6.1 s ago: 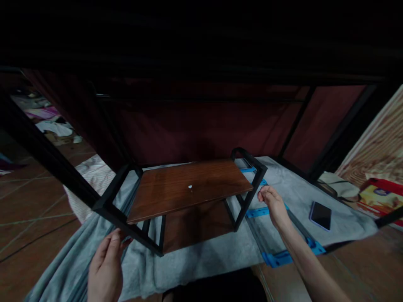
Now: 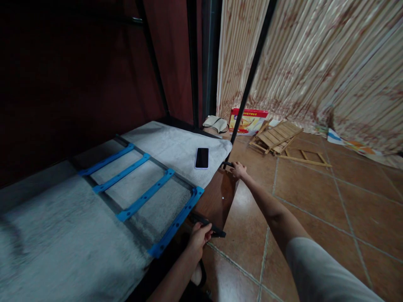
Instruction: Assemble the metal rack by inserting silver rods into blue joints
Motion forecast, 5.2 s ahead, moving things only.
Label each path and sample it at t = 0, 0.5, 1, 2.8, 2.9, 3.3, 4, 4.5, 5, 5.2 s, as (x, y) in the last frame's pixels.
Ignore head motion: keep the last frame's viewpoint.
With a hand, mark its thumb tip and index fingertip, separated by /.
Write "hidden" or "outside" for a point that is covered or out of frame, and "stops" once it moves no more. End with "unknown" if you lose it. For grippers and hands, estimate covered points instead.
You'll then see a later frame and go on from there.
wooden shelf with black metal frame: (219, 198) (219, 199) (215, 209) stops
rack side frame with blue joints: (135, 180) (135, 180) (135, 180) (126, 188) (124, 188) (92, 221) outside (13, 294) outside outside
left hand: (211, 225)/(207, 222) (207, 223)/(204, 223) (193, 272)/(194, 272) unknown
right hand: (231, 169)/(231, 165) (236, 171)/(239, 163) (235, 180)/(236, 171) (118, 223)/(122, 214) (117, 224)/(121, 214) (56, 283)/(63, 271) outside (105, 261)/(102, 253) (98, 266)/(97, 258) outside/(64, 278)

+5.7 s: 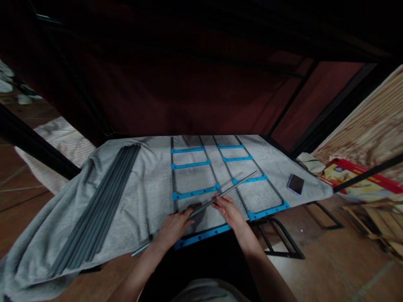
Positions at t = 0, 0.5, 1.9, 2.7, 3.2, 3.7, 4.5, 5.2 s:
silver metal rod: (198, 210) (218, 172) (237, 105) (234, 104) (230, 100) (219, 94) (220, 98) (219, 106)
left hand: (191, 221)/(193, 212) (185, 198)/(186, 194) (173, 204)/(176, 195) (173, 204)/(175, 194) (173, 203)/(174, 194) (172, 205)/(171, 195) (172, 205)/(171, 195) (158, 202)/(156, 195)
right hand: (219, 196)/(218, 197) (220, 164)/(220, 165) (218, 128)/(218, 137) (216, 129)/(215, 137) (212, 130)/(213, 139) (207, 128)/(211, 136) (208, 130)/(213, 136) (209, 145)/(210, 141)

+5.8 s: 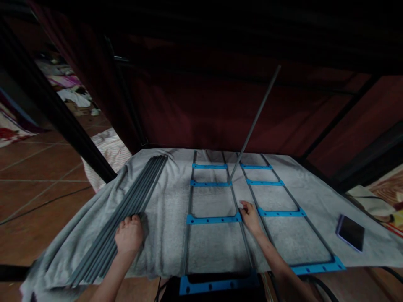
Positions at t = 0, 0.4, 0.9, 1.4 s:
rack side frame with blue joints: (213, 201) (213, 201) (213, 201) (204, 196)
silver metal rod: (253, 128) (253, 128) (253, 128) (259, 135)
silver metal rod: (140, 210) (171, 209) (161, 171) (303, 206)
left hand: (137, 223)/(138, 223) (168, 222)/(167, 223) (188, 231)/(185, 230) (177, 220)/(175, 213)
right hand: (243, 210)/(241, 203) (223, 210)/(221, 203) (203, 232)/(203, 233) (286, 243)/(282, 241)

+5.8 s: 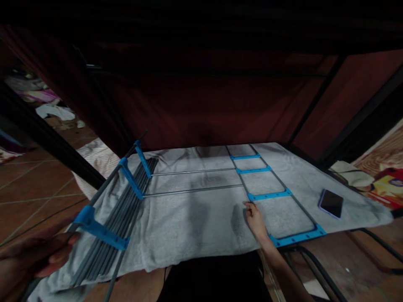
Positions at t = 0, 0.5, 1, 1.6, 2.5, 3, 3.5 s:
rack side frame with blue joints: (261, 182) (261, 182) (261, 182) (258, 181) (273, 188) (266, 188) (263, 189)
silver metal rod: (193, 190) (193, 190) (193, 190) (193, 189) (188, 189) (185, 190) (185, 191)
right hand: (248, 213)/(243, 205) (258, 212)/(257, 206) (274, 204)/(274, 200) (289, 192)/(289, 194) (310, 197)/(316, 202) (297, 198)/(308, 206) (290, 203)/(299, 208)

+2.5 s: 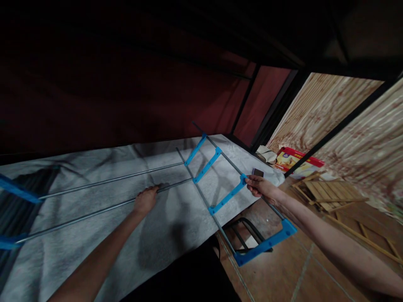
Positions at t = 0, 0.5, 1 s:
rack side frame with blue joints: (217, 179) (211, 181) (208, 183)
silver metal rod: (120, 205) (113, 209) (112, 210)
right hand: (242, 181)/(247, 183) (233, 186)/(241, 189) (227, 192)/(235, 194)

